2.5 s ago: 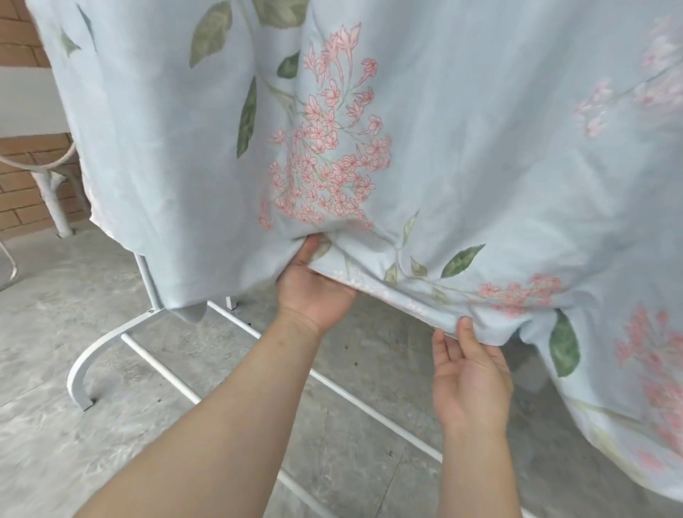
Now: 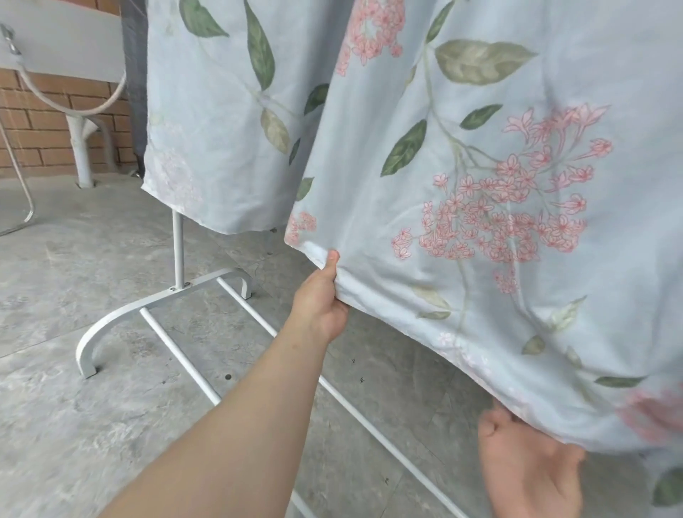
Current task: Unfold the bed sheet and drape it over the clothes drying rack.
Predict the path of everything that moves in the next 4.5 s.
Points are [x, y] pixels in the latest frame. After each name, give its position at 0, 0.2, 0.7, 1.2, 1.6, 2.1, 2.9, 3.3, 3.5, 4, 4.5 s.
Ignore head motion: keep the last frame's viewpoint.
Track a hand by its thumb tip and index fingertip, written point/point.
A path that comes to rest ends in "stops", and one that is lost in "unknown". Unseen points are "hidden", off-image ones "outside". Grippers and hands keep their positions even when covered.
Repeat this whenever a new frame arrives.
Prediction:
light blue floral bed sheet: hidden hidden [455, 177] [443, 178] [427, 164] [405, 144] [405, 144] [397, 146] [398, 151] [410, 155] [433, 156]

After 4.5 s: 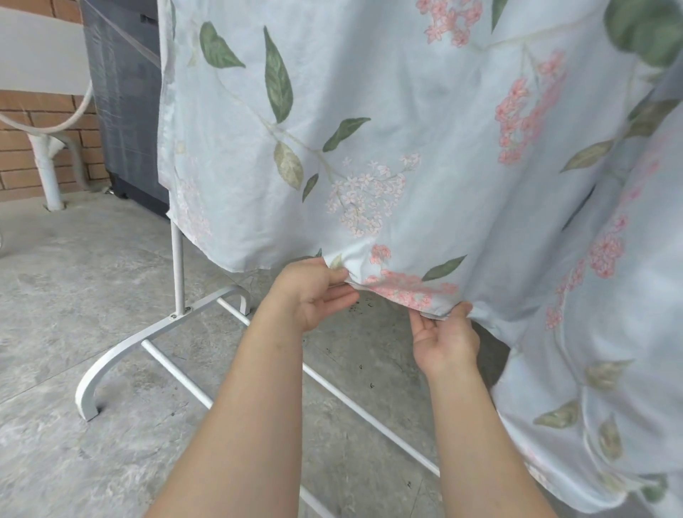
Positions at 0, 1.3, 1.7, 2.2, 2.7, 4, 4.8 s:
light blue floral bed sheet: [448, 171] outside outside outside outside outside outside
left hand: [349, 278]/[348, 265] outside outside outside outside outside outside
right hand: [459, 298]/[444, 290] outside outside outside outside outside outside

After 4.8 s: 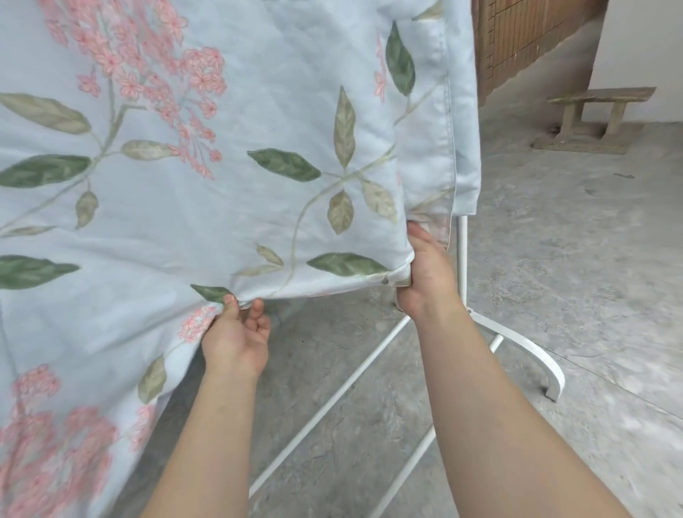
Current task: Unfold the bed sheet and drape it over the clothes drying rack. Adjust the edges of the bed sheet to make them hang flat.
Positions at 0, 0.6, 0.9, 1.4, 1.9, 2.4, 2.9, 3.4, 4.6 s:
light blue floral bed sheet: [203, 182] [218, 170] [224, 175] [202, 163] [205, 149] [231, 186] [205, 99] hidden hidden
left hand: [238, 294]/[243, 293] [340, 302]/[359, 297] [362, 286]/[369, 284] [310, 279]/[341, 274] [344, 284]/[345, 283] [331, 281]/[335, 277] [287, 269]/[288, 267] outside unknown
right hand: [386, 225]/[391, 221] [415, 253]/[401, 243] [443, 244]/[427, 239] [450, 222]/[410, 268] [432, 243]/[417, 242] [438, 245]/[429, 251] [529, 239]/[511, 257] outside unknown

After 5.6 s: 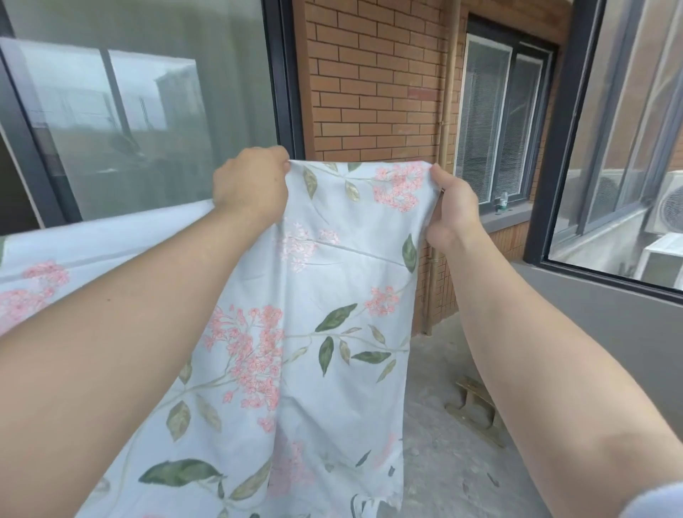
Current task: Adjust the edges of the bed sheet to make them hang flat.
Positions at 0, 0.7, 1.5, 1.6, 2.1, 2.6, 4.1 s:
light blue floral bed sheet: [277, 352] [242, 380] [298, 341] [313, 339] [306, 334] [311, 305] [318, 317]
left hand: [271, 160]/[274, 172] [298, 230]/[285, 237] [296, 241]/[305, 244] [302, 235]/[311, 235] [289, 234]/[295, 229] [261, 227]/[271, 228] [287, 240]/[284, 226]
right hand: [425, 172]/[411, 176] [385, 255]/[367, 251] [319, 256]/[335, 254] [316, 246]/[319, 246] [293, 233]/[298, 237] [289, 275]/[280, 253] [262, 273]/[260, 265]

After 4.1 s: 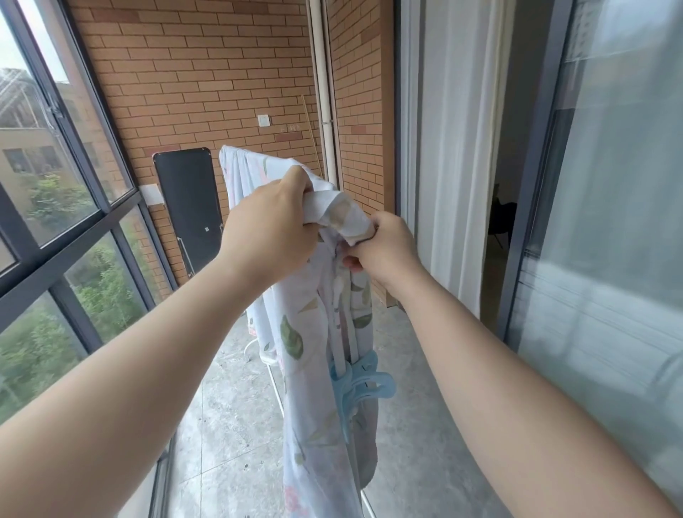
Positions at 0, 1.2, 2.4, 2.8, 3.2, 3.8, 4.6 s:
light blue floral bed sheet: [304, 320] [409, 389] outside outside outside outside [139, 315]
left hand: [299, 214]/[297, 197] [419, 215]/[448, 198] [559, 325]/[592, 268] [608, 352]/outside outside outside [521, 256]/[542, 247]
right hand: [350, 248]/[355, 240] [482, 294]/[501, 316] [504, 465]/outside [577, 500]/[585, 517] outside outside/[646, 481] [576, 216]/[576, 252]

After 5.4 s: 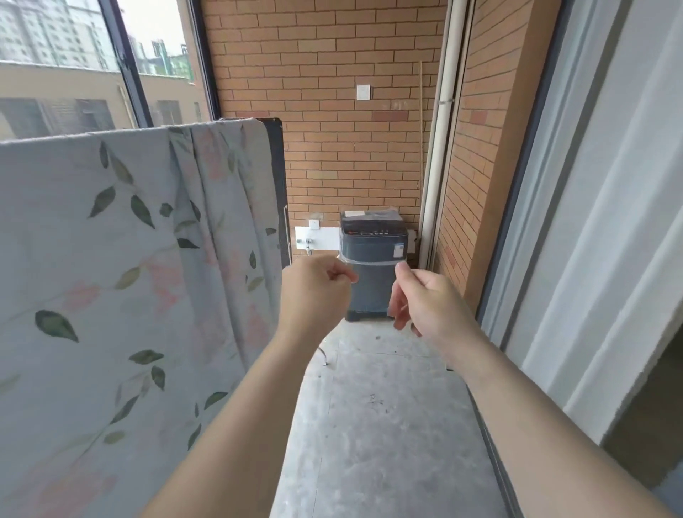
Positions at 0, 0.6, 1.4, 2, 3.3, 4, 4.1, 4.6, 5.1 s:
light blue floral bed sheet: [128, 299] [128, 299] [128, 299] [259, 157] [268, 145] [274, 164] [270, 173] [268, 176] [275, 172]
left hand: [332, 279]/[359, 277] [329, 207]/[341, 205] [318, 170]/[323, 169] [268, 117]/[263, 114] [278, 111]/[277, 117] [284, 161]/[285, 157] [289, 188]/[287, 181] [286, 199]/[289, 195] [289, 175]/[290, 171]
right hand: [401, 263]/[393, 306] [361, 192]/[362, 212] [334, 159]/[336, 169] [277, 132]/[277, 136] [286, 124]/[281, 118] [284, 185]/[277, 188] [282, 185]/[276, 189] [276, 180]/[269, 181] [259, 176]/[251, 177]

